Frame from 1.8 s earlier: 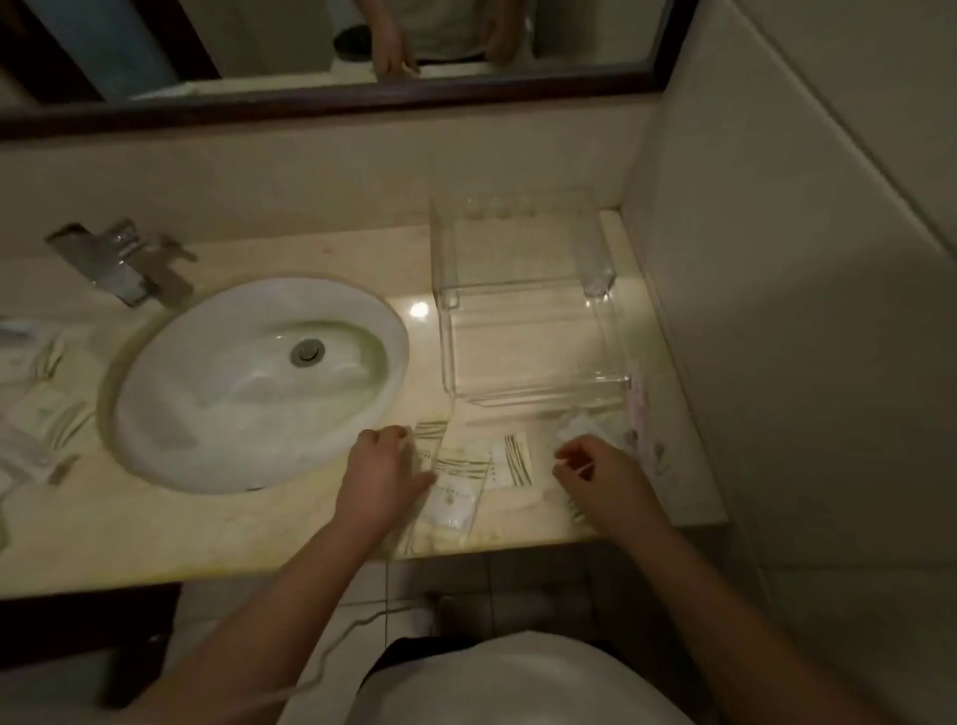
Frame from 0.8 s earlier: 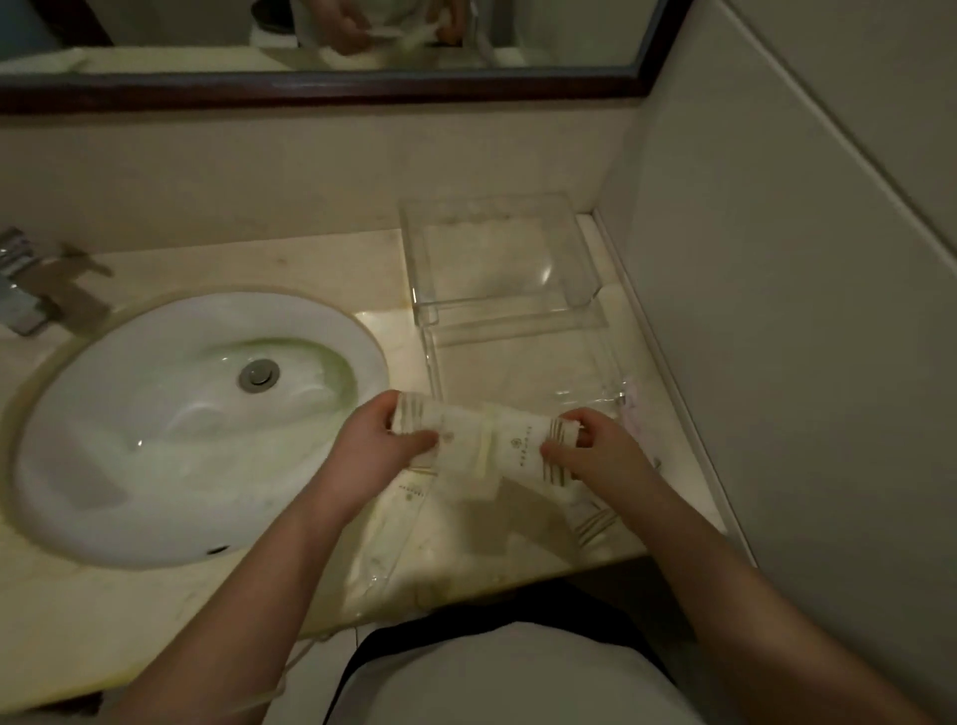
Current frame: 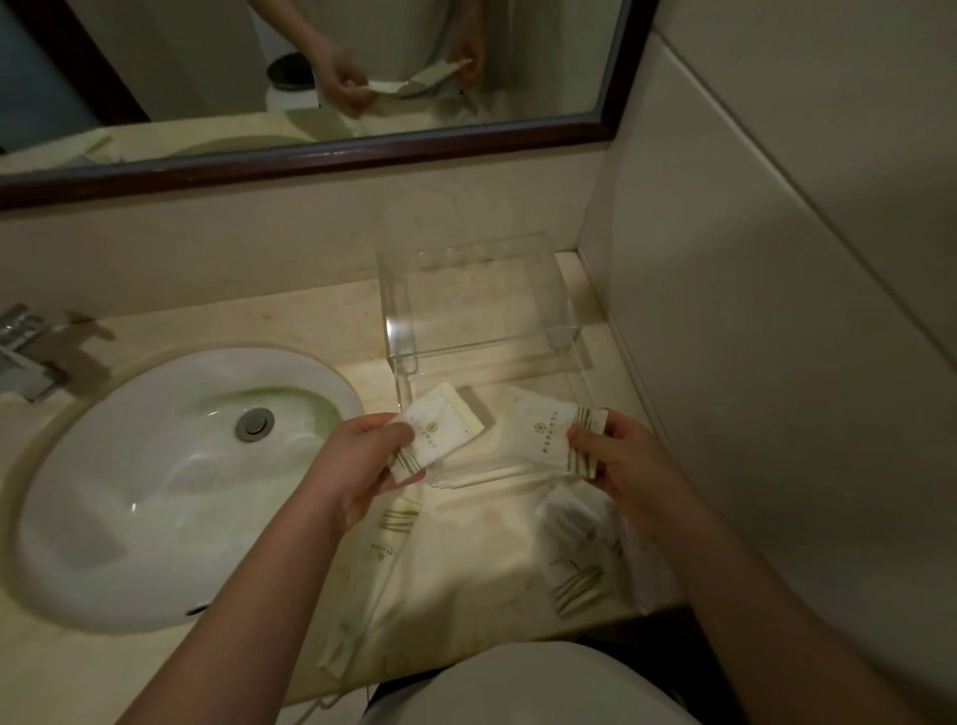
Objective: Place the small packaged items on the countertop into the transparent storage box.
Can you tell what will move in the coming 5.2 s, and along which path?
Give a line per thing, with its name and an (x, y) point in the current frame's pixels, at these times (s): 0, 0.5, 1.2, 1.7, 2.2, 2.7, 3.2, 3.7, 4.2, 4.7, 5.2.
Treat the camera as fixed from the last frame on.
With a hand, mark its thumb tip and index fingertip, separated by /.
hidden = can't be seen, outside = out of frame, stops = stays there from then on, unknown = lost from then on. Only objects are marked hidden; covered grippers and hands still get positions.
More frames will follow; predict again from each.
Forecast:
small white striped sachet: (435, 429) (451, 413) (474, 417) (472, 426) stops
small white striped sachet: (552, 431) (556, 404) (550, 409) (530, 419) (523, 424) stops
small white striped sachet: (571, 580) (571, 580) (571, 580) (571, 580) (571, 580) (571, 580) (565, 579) (528, 521) (488, 457) (458, 463) (427, 470)
small white striped sachet: hidden hidden hidden hidden hidden (593, 492) (604, 507) (618, 455) (595, 420) (544, 431) (563, 445)
left hand: (410, 437)/(422, 429) (469, 440)/(462, 430) (493, 439)/(487, 419) (485, 463)/(470, 427) (491, 471)/(481, 444) (544, 603)/(581, 571) (539, 591)/(542, 577) (552, 581)/(553, 584) (457, 438)/(473, 440) (447, 454)/(465, 432) (426, 439)/(448, 430)
right hand: (568, 431)/(561, 421) (575, 404)/(571, 400) (565, 399)/(569, 383) (551, 401)/(564, 370) (523, 434)/(522, 400) (604, 510)/(594, 487) (605, 509)/(604, 478) (630, 449)/(632, 444) (612, 410)/(605, 413) (543, 432)/(539, 412) (547, 425)/(524, 417)

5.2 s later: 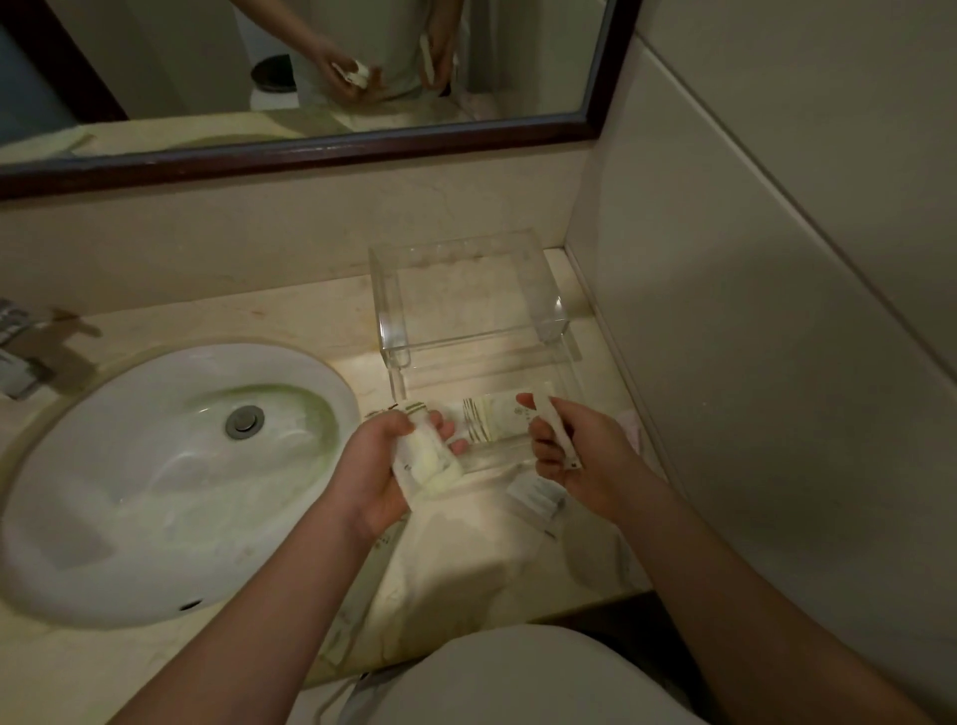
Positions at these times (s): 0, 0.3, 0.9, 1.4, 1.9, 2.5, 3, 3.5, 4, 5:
small white striped sachet: (423, 456) (436, 423) (436, 418) (456, 363) (475, 376) (451, 379) stops
small white striped sachet: (555, 429) (544, 408) (549, 396) (550, 370) (520, 364) (508, 370) (506, 371) (518, 368) stops
long cream striped packet: (359, 595) (359, 595) (359, 595) (359, 595) (359, 595) (359, 595) (359, 595) (393, 518) (394, 518) (496, 397)
long pink packet: (631, 464) (631, 464) (631, 464) (631, 464) (631, 464) (631, 464) (631, 464) (631, 464) (625, 473) (588, 317)
left hand: (422, 425)/(444, 416) (432, 409)/(431, 388) (425, 396)/(429, 390) (458, 335)/(464, 338) (454, 369)/(466, 355) (496, 441)/(483, 409) (472, 422)/(476, 391) (393, 549)/(375, 511) (396, 501)/(397, 494) (453, 398)/(455, 382)
right hand: (539, 411)/(517, 403) (545, 420)/(529, 399) (554, 399)/(552, 395) (571, 371)/(563, 363) (538, 343)/(529, 338) (519, 384)/(514, 355) (511, 392)/(507, 363) (559, 467)/(566, 440) (617, 498)/(640, 490) (573, 372)/(570, 380)

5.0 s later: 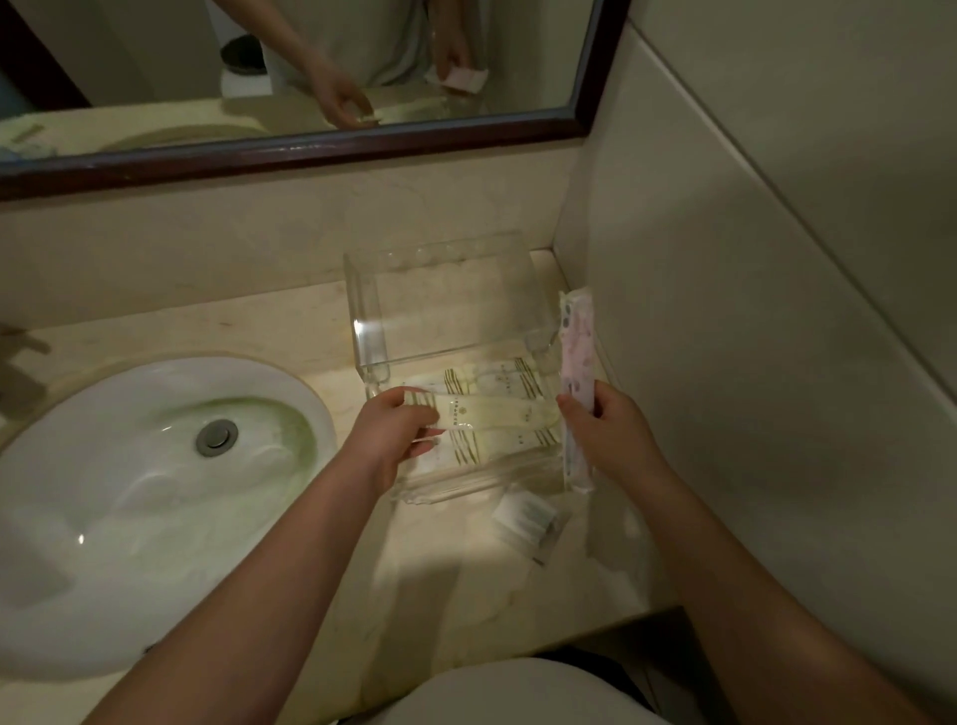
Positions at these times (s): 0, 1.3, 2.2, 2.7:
long cream striped packet: (481, 413) (473, 449) stops
long pink packet: (577, 386) (432, 373) (443, 375) (449, 373)
left hand: (434, 421)/(437, 403) (410, 475)/(429, 437) (412, 477)/(430, 437) (426, 487)/(437, 446)
right hand: (562, 392)/(559, 401) (469, 360)/(461, 347) (498, 367)/(493, 363) (501, 373)/(496, 359)

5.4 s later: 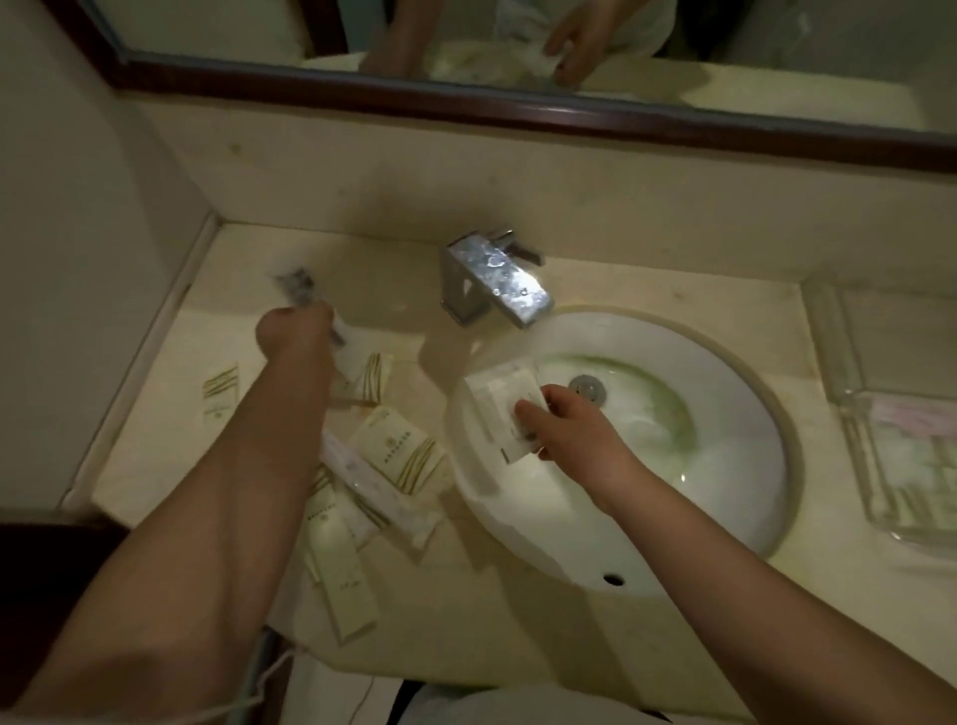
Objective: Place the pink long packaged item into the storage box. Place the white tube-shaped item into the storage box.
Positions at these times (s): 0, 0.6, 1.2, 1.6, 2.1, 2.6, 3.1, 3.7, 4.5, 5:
clear packet of cotton swabs: (505, 408) (952, 632) outside outside outside outside outside outside hidden hidden
razor in clear packet: (311, 303) (734, 526) (936, 487) (917, 457) (910, 458) outside (924, 461) (942, 465) hidden hidden
left hand: (329, 309)/(315, 309) (794, 556)/(779, 541) outside outside/(928, 462) outside/(935, 459) outside (955, 497)/(955, 456) outside (650, 541)/(612, 485) (340, 517)/(297, 506)
right hand: (521, 404)/(515, 415) outside/(925, 626) outside outside outside outside outside outside (718, 507)/(696, 457) (370, 496)/(386, 460)

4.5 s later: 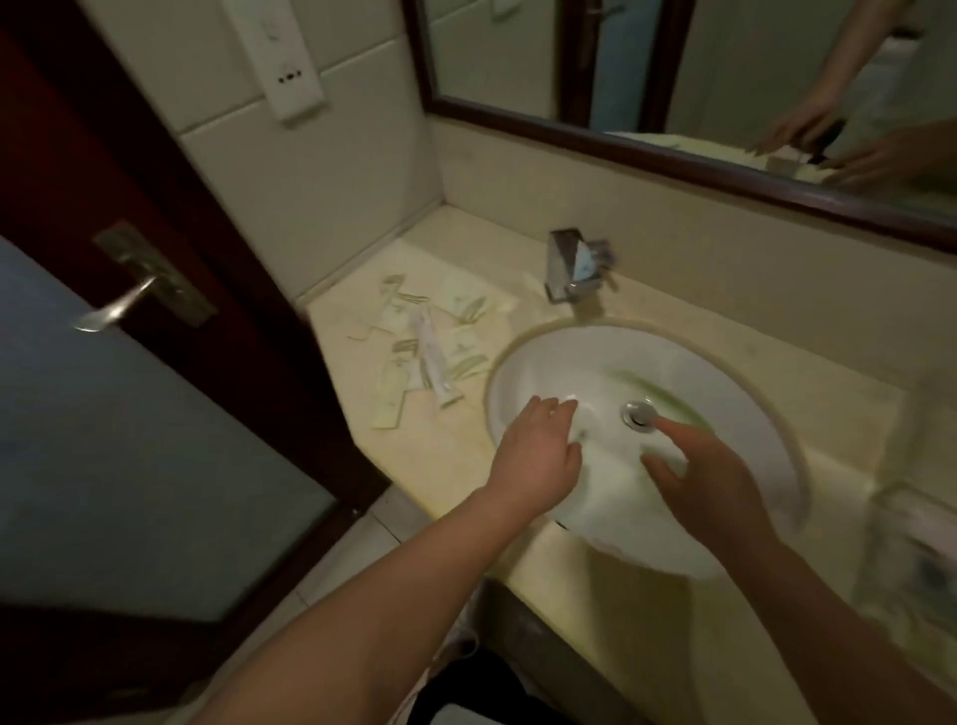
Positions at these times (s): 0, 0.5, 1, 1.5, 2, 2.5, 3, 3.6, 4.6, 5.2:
long cream striped packet: (395, 384) (395, 384) (372, 387) (465, 387) (749, 637) outside outside outside stops
long white tube-shaped packet: (432, 356) (432, 356) (427, 343) (518, 344) (835, 627) outside outside outside outside (956, 594)
left hand: (572, 442)/(569, 401) (406, 364)/(389, 349) (397, 350)/(381, 347) (461, 354)/(468, 344) (767, 599)/(789, 583) (945, 622)/(954, 616) (945, 641)/(941, 634) outside outside/(940, 567) (940, 530)/(912, 522)
right hand: (645, 458)/(651, 421) (426, 354)/(448, 346) (421, 354)/(441, 365) (529, 364)/(528, 366) outside outside outside outside outside outside

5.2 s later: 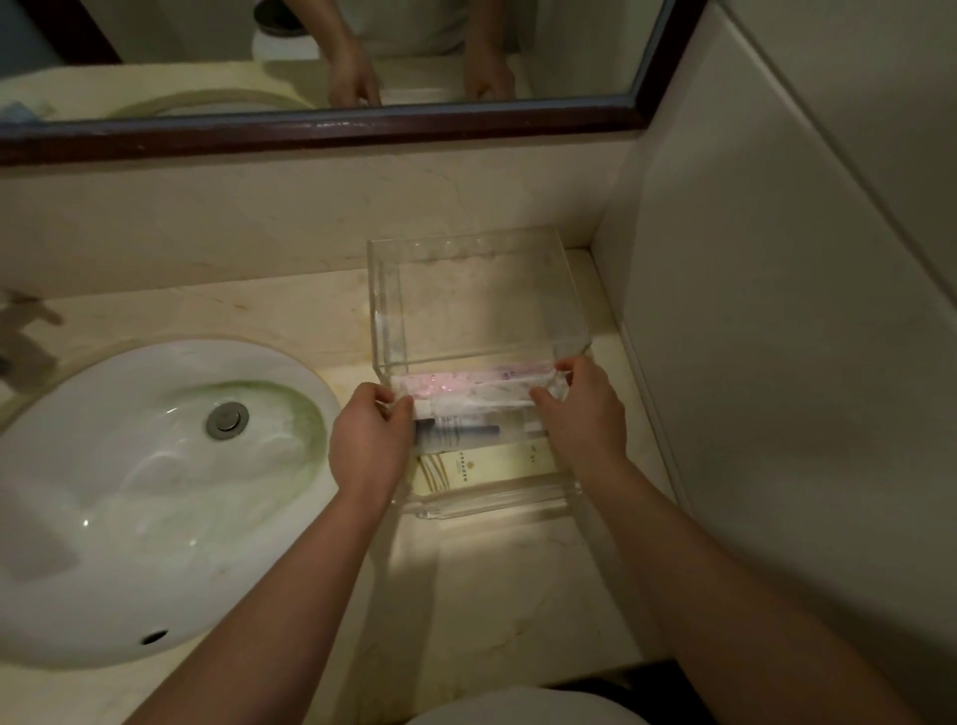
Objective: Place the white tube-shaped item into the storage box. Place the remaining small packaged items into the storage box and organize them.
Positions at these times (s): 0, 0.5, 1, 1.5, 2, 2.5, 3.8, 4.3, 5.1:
small white striped sachet: hidden hidden hidden outside outside outside (377, 533) (456, 465) (475, 461)
small cream striped sachet: outside outside outside outside outside outside (519, 512) (581, 444) (518, 451)
left hand: (401, 394)/(391, 398) (479, 446)/(459, 390) (476, 450)/(458, 388) (115, 593)/(74, 548) outside outside (335, 496)/(362, 492) (427, 440)/(437, 435) (496, 505)/(478, 446)
right hand: (535, 385)/(558, 367) (515, 431)/(534, 379) (498, 437)/(521, 389) (176, 552)/(199, 480) outside outside (550, 528)/(543, 511) (608, 448)/(596, 439) (528, 473)/(524, 435)

